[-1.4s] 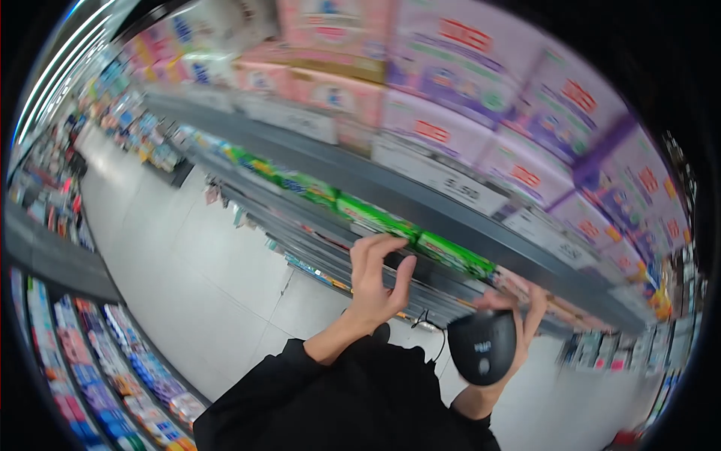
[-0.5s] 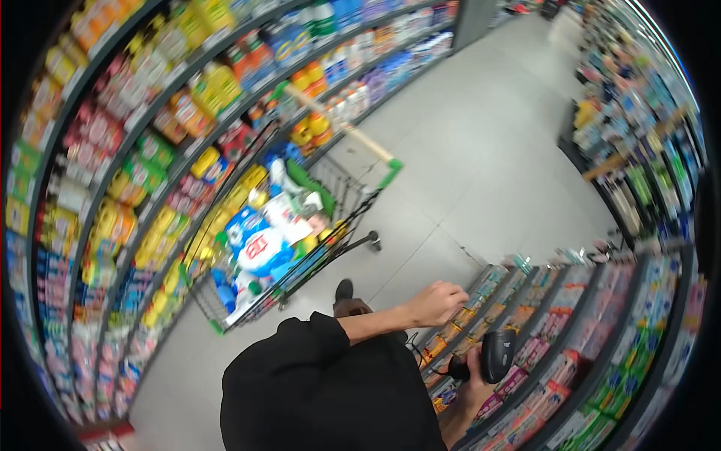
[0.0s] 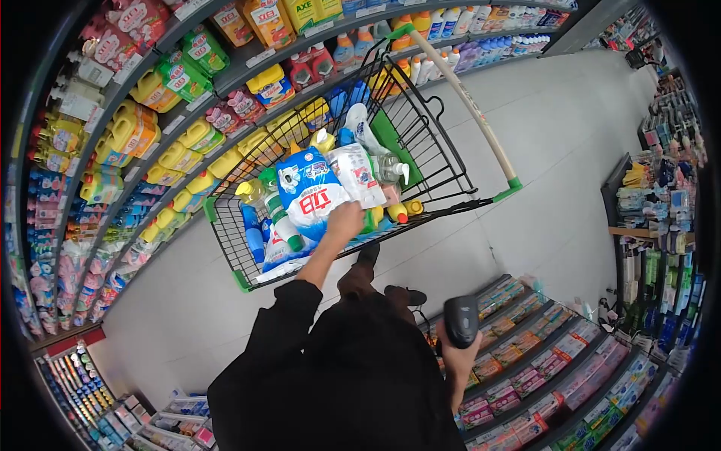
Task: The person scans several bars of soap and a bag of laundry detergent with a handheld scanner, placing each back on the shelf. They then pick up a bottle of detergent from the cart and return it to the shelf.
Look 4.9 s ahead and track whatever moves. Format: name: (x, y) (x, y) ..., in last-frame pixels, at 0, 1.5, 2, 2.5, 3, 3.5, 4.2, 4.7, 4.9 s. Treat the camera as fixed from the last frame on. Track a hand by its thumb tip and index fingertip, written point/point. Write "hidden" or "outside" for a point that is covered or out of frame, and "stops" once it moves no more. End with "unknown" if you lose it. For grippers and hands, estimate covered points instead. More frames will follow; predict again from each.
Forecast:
black handheld barcode scanner: (461, 320) (528, 380) (535, 408) (525, 413) (500, 444) outside outside outside outside
green wrapped soap bar: hidden (557, 317) (544, 381) (543, 384) (527, 419) outside outside outside outside
left hand: (364, 216)/(360, 211) (561, 323)/(575, 285) (557, 364)/(546, 359) (565, 373)/(540, 365) (542, 419)/(530, 407) outside outside outside outside
right hand: (439, 323)/(462, 318) (524, 379)/(534, 367) (533, 399)/(543, 394) (534, 403)/(528, 400) (516, 428)/(507, 432) outside outside outside outside

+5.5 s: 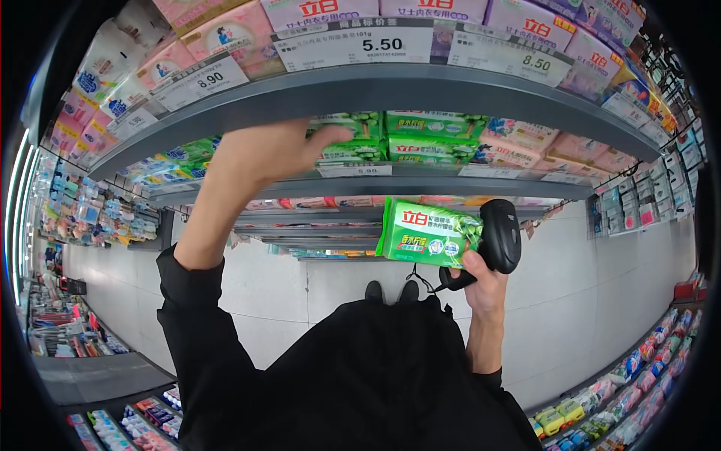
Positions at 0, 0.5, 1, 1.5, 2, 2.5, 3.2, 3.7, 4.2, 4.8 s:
black handheld barcode scanner: (499, 237) (503, 246) (502, 253) (499, 262) (501, 262) (504, 258) (540, 229) (536, 181) (522, 159) (519, 148)
green wrapped soap bar: (430, 235) (437, 239) (438, 243) (439, 251) (438, 250) (443, 244) (471, 201) (455, 152) (446, 131) (437, 116)
green wrapped soap bar: (435, 125) (435, 125) (452, 118) (458, 111) (447, 108) (445, 114) (450, 116) hidden hidden hidden
left hand: (340, 128)/(326, 98) (372, 134)/(349, 99) (445, 134)/(411, 104) (446, 109)/(429, 81) (411, 84)/(405, 72) (421, 99)/(407, 93) (409, 153)/(436, 126) (383, 167)/(416, 115) (337, 132)/(352, 103) (313, 131)/(344, 104)
right hand: (465, 254)/(472, 227) (467, 261)/(475, 237) (465, 267)/(473, 247) (465, 270)/(472, 259) (463, 273)/(471, 259) (468, 266)/(477, 254) (505, 230)/(513, 212) (495, 183)/(502, 159) (483, 148)/(493, 130) (471, 149)/(488, 125)

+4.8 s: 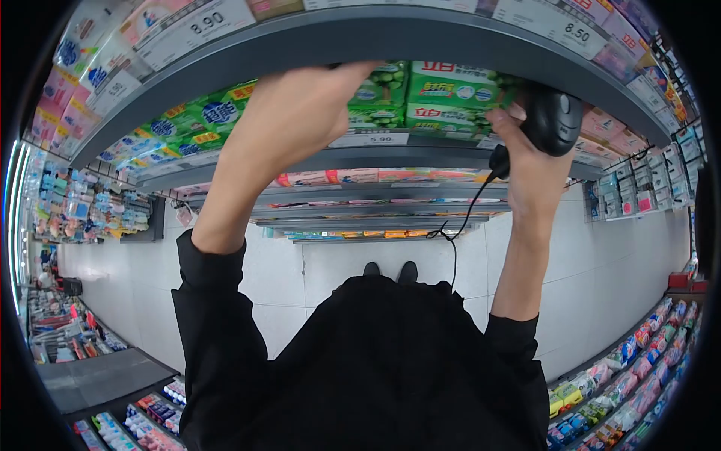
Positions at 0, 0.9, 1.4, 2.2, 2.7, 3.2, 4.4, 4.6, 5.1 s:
black handheld barcode scanner: (549, 120) (548, 159) (464, 307) (472, 369) (420, 389) (420, 371) (412, 361) (411, 364) (392, 363)
left hand: (323, 91)/(360, 62) (429, 100)/(430, 62) (473, 236)/(488, 233) (530, 338)/(536, 336) (521, 420)/(520, 423) (470, 423)/(469, 423) (467, 416)/(464, 418) (469, 415)/(468, 419) (467, 428)/(466, 420)
right hand: (498, 118)/(516, 94) (503, 151)/(518, 123) (450, 308)/(453, 311) (466, 365)/(461, 369) (426, 381)/(413, 381) (436, 366)/(421, 361) (415, 357)/(412, 351) (415, 359)/(411, 353) (396, 358)/(391, 353)

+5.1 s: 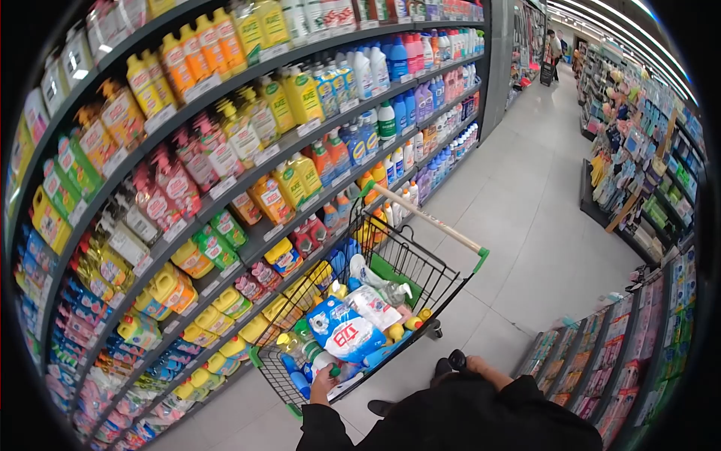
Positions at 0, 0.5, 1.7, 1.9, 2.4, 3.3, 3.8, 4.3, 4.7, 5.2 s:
black handheld barcode scanner: (457, 360) (513, 331) (548, 243) (551, 244) (540, 217) (493, 166) (481, 156) (487, 157) (488, 165) (475, 159)
white bottle with green cap and label: (319, 356) (307, 357) (424, 165) (429, 159) (423, 138) (383, 125) (385, 126) (385, 128) (378, 124) (378, 124)
left hand: (332, 361)/(337, 365) (305, 347)/(306, 359) (427, 128)/(420, 133) (433, 125)/(425, 130) (420, 108)/(418, 116) (380, 106)/(380, 112) (382, 109)/(377, 106) (380, 108)/(375, 107) (427, 159)/(420, 160) (483, 213)/(484, 220)
right hand: (461, 367)/(465, 365) (507, 344)/(510, 344) (543, 253)/(545, 255) (546, 252)/(549, 253) (538, 222)/(541, 223) (507, 175)/(510, 175) (497, 161)/(500, 161) (496, 163)/(499, 163) (492, 170)/(494, 169) (482, 164)/(483, 161)

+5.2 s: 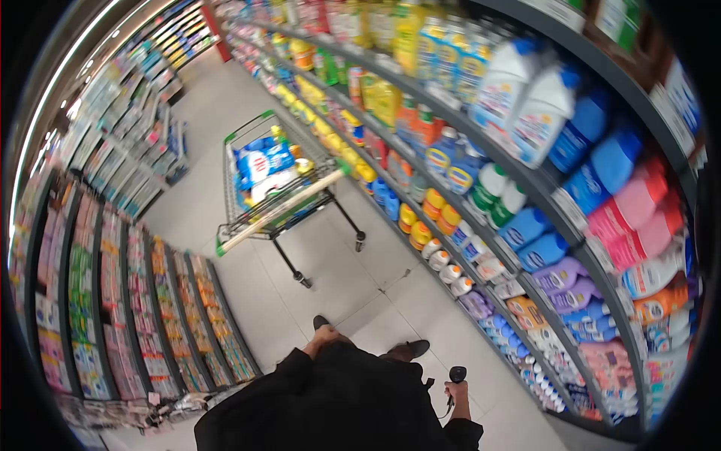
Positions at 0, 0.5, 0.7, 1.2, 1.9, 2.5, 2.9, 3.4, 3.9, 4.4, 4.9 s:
black handheld barcode scanner: (457, 374) (368, 333) (339, 320) (300, 288) (273, 284) (258, 271) (248, 262) (235, 250) (197, 140) (187, 97) (183, 91)
blue and white laundry detergent bag: (266, 162) (266, 162) (266, 162) (266, 162) (266, 162) (266, 162) (267, 167) (255, 142) (184, 106) (163, 97) (173, 90)
left hand: (339, 333)/(336, 334) (253, 329)/(255, 331) (234, 330)/(237, 333) (213, 317)/(219, 323) (189, 258)/(192, 262) (224, 169)/(226, 168) (247, 169)/(243, 166) (241, 132)/(237, 136) (179, 88)/(175, 95) (161, 87)/(158, 91) (165, 69)/(162, 73)
right hand: (444, 383)/(447, 386) (360, 344)/(363, 347) (340, 334)/(347, 337) (294, 297)/(302, 298) (264, 297)/(270, 303) (246, 277)/(245, 280) (247, 269)/(243, 268) (227, 249)/(226, 255) (191, 145)/(192, 146) (182, 100)/(185, 101) (183, 91)/(177, 96)

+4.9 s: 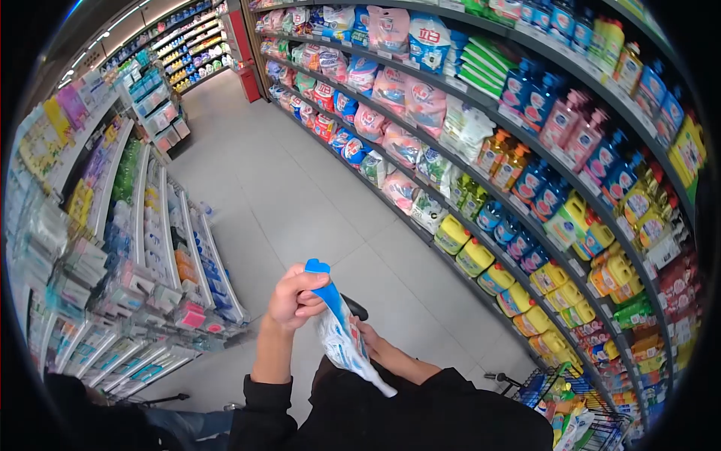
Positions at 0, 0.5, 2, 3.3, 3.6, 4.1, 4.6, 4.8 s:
black handheld barcode scanner: (355, 309) (368, 211) (351, 146) (309, 144) (325, 148) (367, 147) (398, 140) (406, 136)
blue and white laundry detergent bag: (342, 333) (314, 206) (308, 137) (300, 127) (326, 130) (359, 131) (387, 131) (396, 130)
left hand: (317, 271)/(296, 290) (283, 133)/(277, 145) (292, 85)/(302, 84) (270, 134)/(283, 128) (291, 129)/(306, 126) (324, 120)/(340, 122) (361, 109)/(370, 122) (371, 105)/(381, 119)
right hand: (361, 314)/(332, 323) (348, 218)/(343, 208) (334, 146)/(341, 146) (290, 145)/(304, 144) (308, 145)/(322, 148) (350, 144)/(363, 147) (382, 134)/(394, 141) (391, 132)/(401, 137)

